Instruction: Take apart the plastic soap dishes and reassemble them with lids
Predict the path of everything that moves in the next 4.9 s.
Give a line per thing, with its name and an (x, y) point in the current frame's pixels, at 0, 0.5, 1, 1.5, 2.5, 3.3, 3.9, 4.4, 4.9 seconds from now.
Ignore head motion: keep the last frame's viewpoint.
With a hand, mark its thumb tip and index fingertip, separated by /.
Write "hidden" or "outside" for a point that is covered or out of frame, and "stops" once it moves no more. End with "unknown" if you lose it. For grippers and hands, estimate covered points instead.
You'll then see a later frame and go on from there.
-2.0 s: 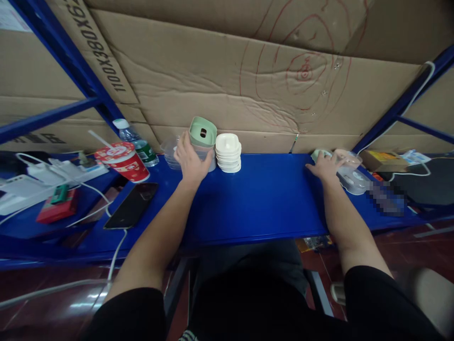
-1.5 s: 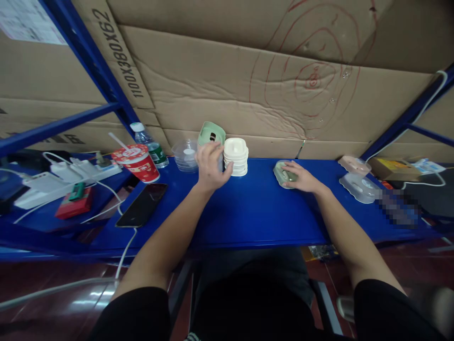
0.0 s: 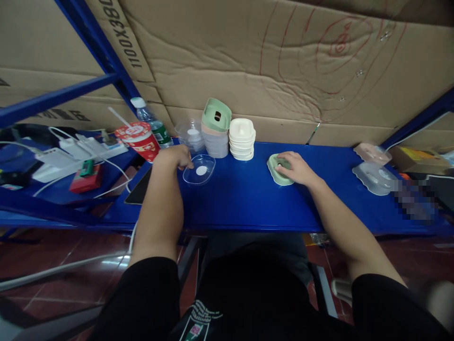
green soap dish shell: (279, 170) (279, 169) (266, 172) (263, 173) (284, 158) (261, 172) (221, 178) (223, 172) (223, 172)
gray soap dish shell: (375, 178) (375, 178) (375, 178) (375, 178) (375, 178) (375, 178) (375, 178) (324, 161) (289, 158)
clear plastic lid: (377, 175) (377, 175) (377, 175) (377, 175) (377, 175) (377, 175) (377, 175) (324, 158) (290, 155)
cream soap dish base: hidden hidden (271, 186) (266, 186) (254, 177) (254, 173) stops
left hand: (200, 172)/(190, 167) (212, 156)/(198, 159) (262, 184)/(259, 158) (257, 186)/(262, 157) (245, 176)/(251, 166) (256, 160)/(258, 151) (219, 164)/(214, 164) (216, 166)/(211, 164) (252, 172)/(247, 165)
right hand: (275, 167)/(275, 158) (274, 177)/(274, 160) (267, 189)/(261, 167) (267, 180)/(263, 164) (299, 140)/(289, 149) (272, 160)/(263, 158) (325, 146)/(335, 140) (304, 160)/(315, 146) (290, 168)/(297, 150)

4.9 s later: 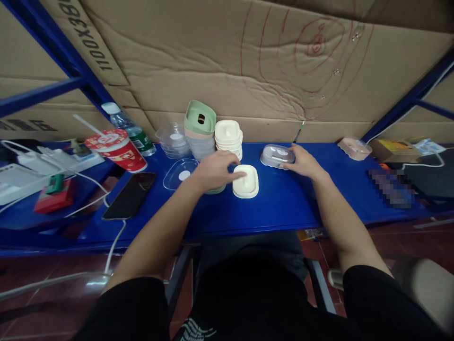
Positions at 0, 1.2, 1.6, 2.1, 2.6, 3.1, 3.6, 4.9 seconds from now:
gray soap dish shell: (277, 157) (272, 159) (272, 159) (273, 161) (268, 161) (263, 158) (250, 158) (210, 171)
clear plastic lid: (278, 154) (236, 170) (215, 170) (193, 171) (175, 171) stops
left hand: (241, 174)/(236, 167) (225, 161)/(229, 158) unknown
right hand: (280, 167)/(285, 149) (272, 160)/(268, 148) (292, 154)/(298, 140) (275, 172)/(275, 151) (271, 171)/(270, 158) (269, 172)/(271, 162) (259, 174)/(262, 165) (266, 188)/(259, 169)

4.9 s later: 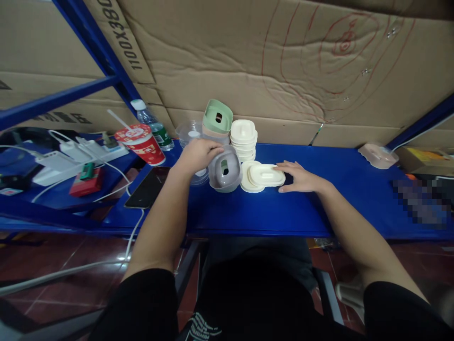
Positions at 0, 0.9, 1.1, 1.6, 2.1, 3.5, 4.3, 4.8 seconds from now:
gray soap dish shell: (224, 169) (228, 168) (229, 166) (228, 167) (232, 160) (225, 166) stops
pink soap dish shell: (377, 156) (377, 156) (377, 156) (377, 156) (375, 152) (284, 165) (291, 166) (289, 166)
clear plastic lid: (379, 154) (379, 154) (379, 154) (379, 154) (377, 150) (263, 158) (197, 157) (193, 166)
cream soap dish base: (267, 175) (252, 172) stops
left hand: (222, 149)/(224, 151) (236, 181)/(229, 181) (227, 180)/(223, 181) (227, 186)/(220, 183) (239, 183)/(224, 180) (252, 163)/(251, 151) (188, 148)/(189, 147) (192, 159)/(180, 165)
right hand: (278, 190)/(271, 170) (256, 188)/(256, 179) (260, 187)/(258, 174) (282, 164)/(283, 151) (357, 155)/(376, 148) (272, 165)/(266, 158) (294, 146)/(297, 142) (284, 166)/(288, 154)

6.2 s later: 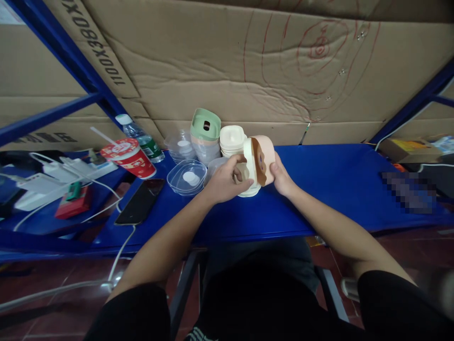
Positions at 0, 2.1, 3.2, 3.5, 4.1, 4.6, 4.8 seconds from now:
pink soap dish shell: (263, 160) (258, 163) (218, 171) stops
cream soap dish base: (249, 164) hidden hidden (245, 176) stops
left hand: (251, 180)/(249, 164) (255, 190)/(256, 191) (213, 186)/(217, 179) (226, 184)/(221, 173) (223, 184)/(225, 175) (223, 184)/(225, 176) (228, 184)/(224, 175)
right hand: (272, 164)/(260, 143) (273, 169)/(252, 154) unknown

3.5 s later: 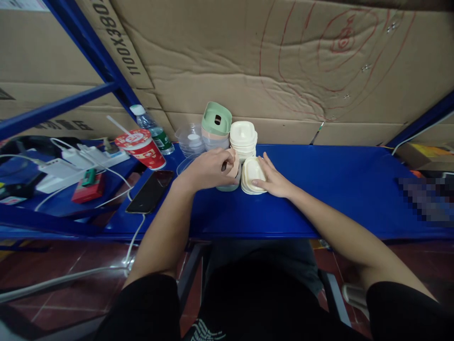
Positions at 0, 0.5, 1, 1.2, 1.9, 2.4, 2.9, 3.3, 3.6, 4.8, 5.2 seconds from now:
cream soap dish base: (253, 173) (252, 172) (253, 172) (253, 172) (255, 172) (255, 172) (254, 171) (254, 171) (257, 171) (288, 167) (292, 170)
left hand: (234, 180)/(229, 169) (231, 180)/(234, 171) (231, 179)/(234, 171) (236, 180)/(232, 171) (215, 140)/(212, 144) (225, 145)/(223, 148) (238, 154)/(234, 157) (238, 155)/(236, 157) (240, 156)/(237, 158) (240, 163)/(233, 164) (234, 167)/(236, 160)

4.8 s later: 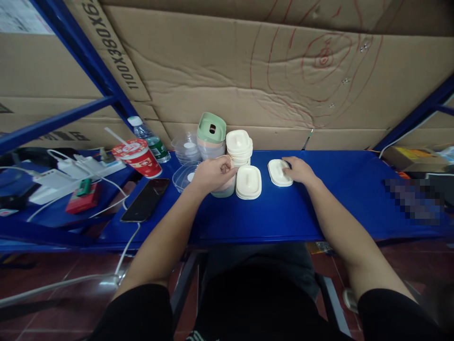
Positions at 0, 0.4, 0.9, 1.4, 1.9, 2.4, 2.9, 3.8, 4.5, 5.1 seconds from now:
pink soap dish shell: (224, 176) (225, 175) (243, 158) (288, 171) (284, 181) (285, 167) (283, 166) (286, 178) stops
clear plastic lid: (185, 177) (185, 177) (185, 177) (185, 177) (185, 177) (185, 177) (195, 178) (224, 149) (297, 164) (289, 174)
cream soap dish base: (280, 172) (283, 174) (286, 187) (286, 187) hidden hidden hidden hidden hidden hidden
left hand: (234, 169)/(227, 170) (229, 173)/(231, 167) (238, 162)/(236, 161) (284, 177)/(278, 169) (281, 206)/(277, 189) (247, 167)/(242, 168) (193, 163)/(187, 155) (207, 141)/(201, 139) (261, 170)/(257, 161) (270, 191)/(269, 188)
right hand: (285, 170)/(280, 161) (287, 169)/(282, 164) (278, 164)/(277, 152) (286, 154)/(286, 159) (283, 167)/(286, 172) (299, 164)/(296, 153) (292, 166)/(291, 157) (274, 170)/(270, 145) (284, 184)/(275, 147) (290, 184)/(277, 162)

